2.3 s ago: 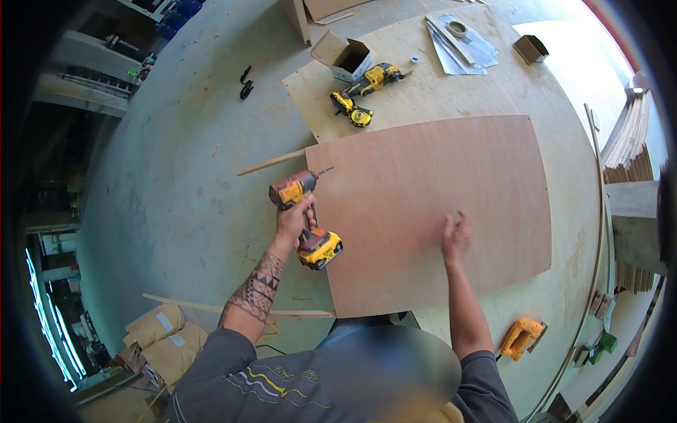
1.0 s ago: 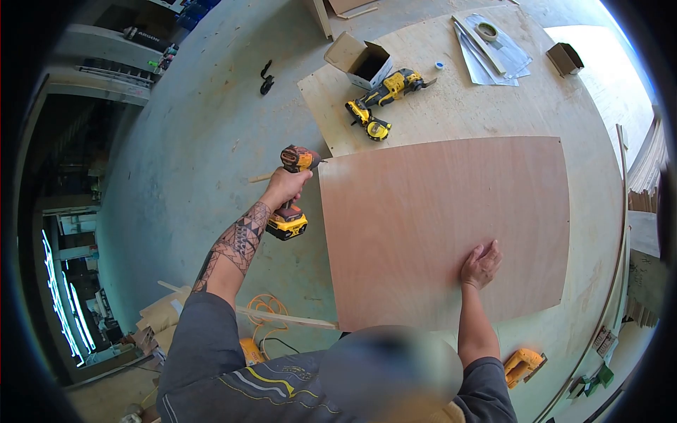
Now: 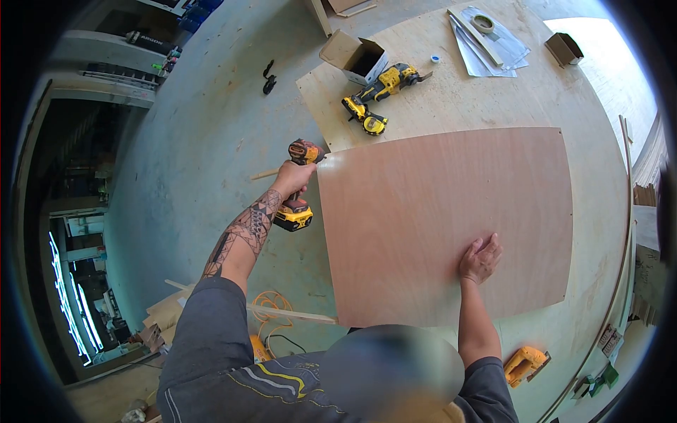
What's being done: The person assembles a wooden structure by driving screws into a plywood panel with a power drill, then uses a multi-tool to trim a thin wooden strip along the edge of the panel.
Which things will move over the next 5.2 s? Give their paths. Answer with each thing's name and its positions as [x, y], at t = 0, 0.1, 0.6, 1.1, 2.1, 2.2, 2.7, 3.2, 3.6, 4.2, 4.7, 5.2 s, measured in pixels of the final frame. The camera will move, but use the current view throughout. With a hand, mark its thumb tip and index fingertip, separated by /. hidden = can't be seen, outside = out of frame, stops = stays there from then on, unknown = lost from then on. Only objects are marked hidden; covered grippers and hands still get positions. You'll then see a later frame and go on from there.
red and yellow cordless drill: [298, 183] [299, 184] [317, 226] [354, 367] [365, 406] [368, 405] [374, 374] [406, 326] [479, 217] [536, 135] [538, 134] [541, 130]
small black screw: hidden hidden hidden hidden [424, 371] [424, 373] [435, 348] [463, 293] [521, 187] [555, 133] stops
left hand: [315, 167]/[308, 177] [316, 167]/[309, 177] [333, 213]/[326, 223] [368, 377]/[369, 353] [369, 422]/[380, 396] [372, 421]/[382, 394] [386, 390]/[392, 364] [424, 322]/[425, 319] [501, 209]/[493, 211] [555, 138]/[543, 137] stops
right hand: [481, 241]/[496, 235] [480, 241]/[496, 234] [482, 244]/[497, 237] [430, 346]/[432, 336] [437, 388]/[433, 383] [436, 389]/[431, 386] [444, 365]/[440, 359] [464, 304]/[457, 299] [545, 271]/[554, 272] stops

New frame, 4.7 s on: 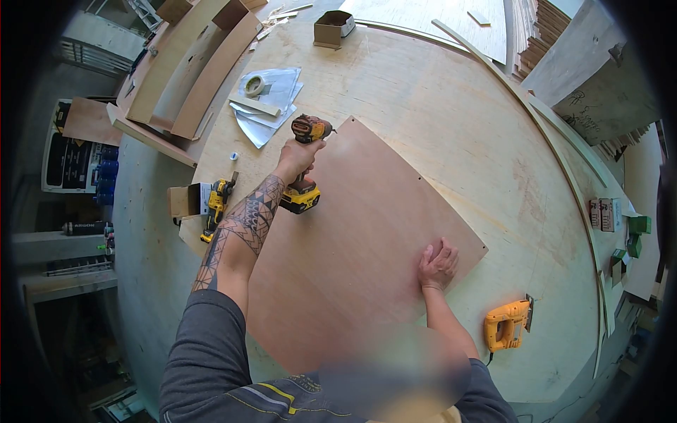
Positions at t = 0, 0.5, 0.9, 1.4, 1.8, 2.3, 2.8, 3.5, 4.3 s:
red and yellow cordless drill: [305, 161] [304, 156] [306, 147] [312, 151] [315, 211] [316, 400] [286, 422] outside [279, 417]
small black screw: hidden hidden hidden hidden hidden hidden hidden [312, 411] [297, 399]
left hand: [323, 143]/[314, 154] [325, 140]/[314, 150] [326, 135]/[315, 144] [331, 138]/[321, 147] [336, 203]/[328, 197] [322, 408]/[317, 390] outside/[288, 411] outside [287, 422]/[288, 413]
right hand: [431, 248]/[445, 240] [431, 248]/[445, 240] [431, 248]/[445, 240] [432, 249]/[445, 240] [431, 248]/[445, 240] [439, 263]/[442, 253] [346, 389]/[344, 382] [319, 414]/[321, 408] [302, 401]/[301, 399]

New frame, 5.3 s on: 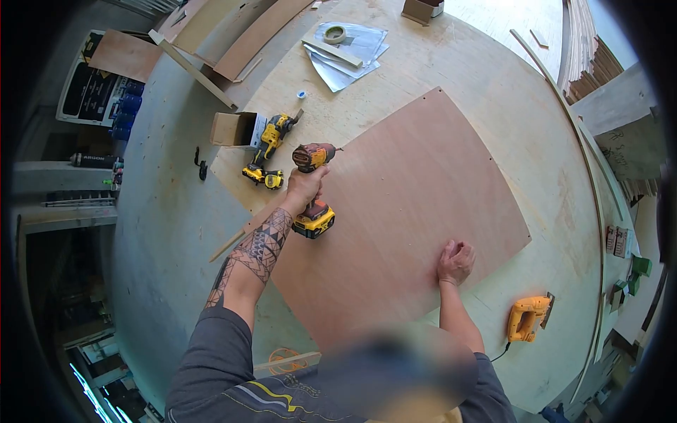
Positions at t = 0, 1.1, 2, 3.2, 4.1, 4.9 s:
red and yellow cordless drill: [313, 188] [312, 170] [315, 174] [357, 371] [324, 390] [315, 377]
left hand: [327, 168]/[322, 179] [329, 157]/[320, 166] [333, 158]/[325, 168] [361, 381]/[368, 366] [334, 398]/[326, 387] [325, 379]/[319, 376]
right hand: [452, 242]/[462, 245] [453, 244]/[461, 245] [453, 244]/[461, 245] [428, 336]/[431, 332] [348, 363]/[345, 361] [329, 351]/[326, 352]

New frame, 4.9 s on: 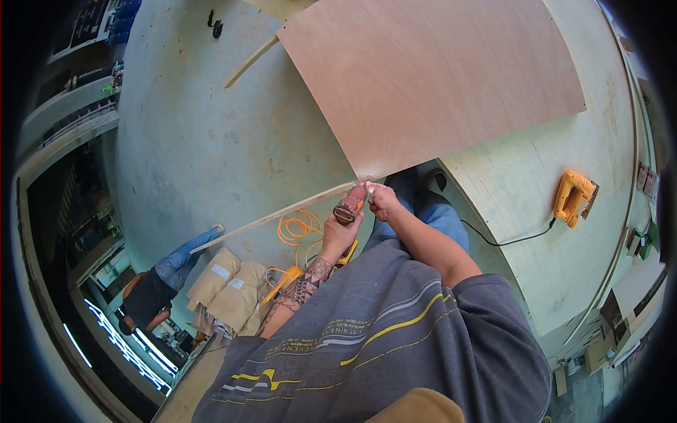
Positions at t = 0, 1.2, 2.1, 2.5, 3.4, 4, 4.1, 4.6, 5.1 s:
red and yellow cordless drill: [349, 211] [355, 212] [362, 213] [357, 216] [427, 194] [436, 161] [440, 156] [465, 145] [469, 147]
left hand: [362, 213]/[353, 212] [368, 204]/[358, 202] [371, 204]/[367, 211] [370, 217]/[364, 214] [441, 206]/[435, 187] [454, 170]/[445, 158] [457, 165]/[448, 155] [478, 156]/[472, 139] [482, 159]/[476, 143]
right hand: [365, 182]/[361, 184] [458, 129]/[466, 138] [503, 75]/[526, 73] [516, 90]/[528, 85] [466, 175]/[461, 170] [477, 150]/[473, 146] [477, 147]/[475, 144] [487, 136]/[485, 131] [485, 138]/[484, 134]

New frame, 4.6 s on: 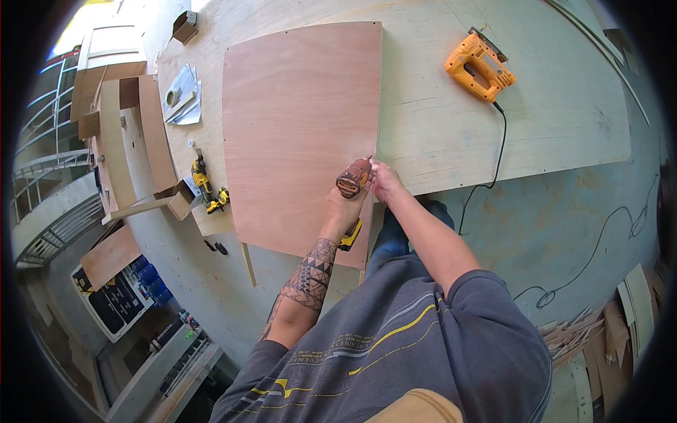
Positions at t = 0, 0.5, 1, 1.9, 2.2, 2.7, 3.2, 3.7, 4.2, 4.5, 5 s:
red and yellow cordless drill: [352, 197] [355, 195] [355, 192] [285, 203] [253, 189] stops
left hand: [366, 190]/[356, 183] [370, 187]/[361, 181] [371, 183]/[361, 169] [287, 195]/[284, 193] [256, 183]/[254, 184] [204, 193]/[198, 188] [197, 185]/[199, 196] [201, 190]/[203, 196] [200, 194]/[201, 198] [192, 194]/[195, 198] [204, 193]/[200, 199]
right hand: [367, 160]/[364, 159] [371, 161]/[368, 159] [371, 177]/[376, 176] [359, 135]/[383, 112] [316, 124]/[355, 84] stops

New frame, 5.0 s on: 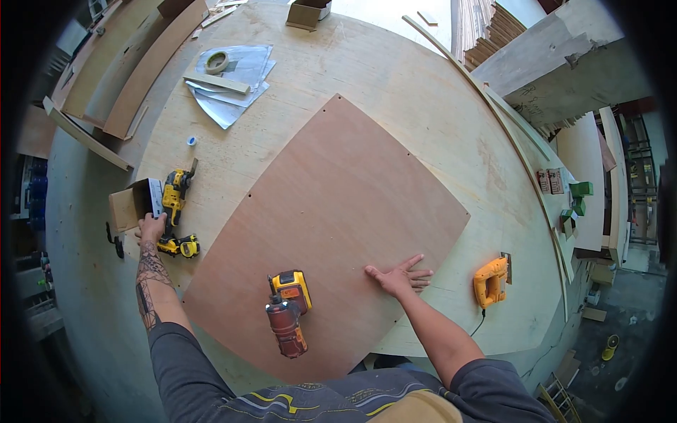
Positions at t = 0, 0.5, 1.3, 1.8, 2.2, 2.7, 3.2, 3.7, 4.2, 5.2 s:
red and yellow cordless drill: [288, 312] [288, 312] [288, 312] [288, 312] [288, 312] [288, 312] [289, 312] [381, 374] [432, 384] [451, 291]
open white cardboard screw box: [139, 203] [138, 232] [138, 231] [138, 230] [137, 236] stops
left hand: [163, 214]/[151, 213] [165, 224]/[157, 226] [165, 223]/[156, 229] [149, 218]/[141, 217] [277, 369]/[252, 351] [381, 395]/[381, 374] [305, 328]/[270, 318] [384, 359]/[379, 348] [435, 367]/[430, 367] [458, 278]/[449, 278]
right hand: [368, 269]/[425, 257] [368, 268]/[425, 257] [368, 268]/[425, 256] [368, 267]/[426, 256] [372, 271]/[426, 258] [370, 362]/[363, 364] [391, 366]/[385, 364] [432, 337]/[430, 335] [450, 330]/[447, 329] [414, 286]/[417, 283]

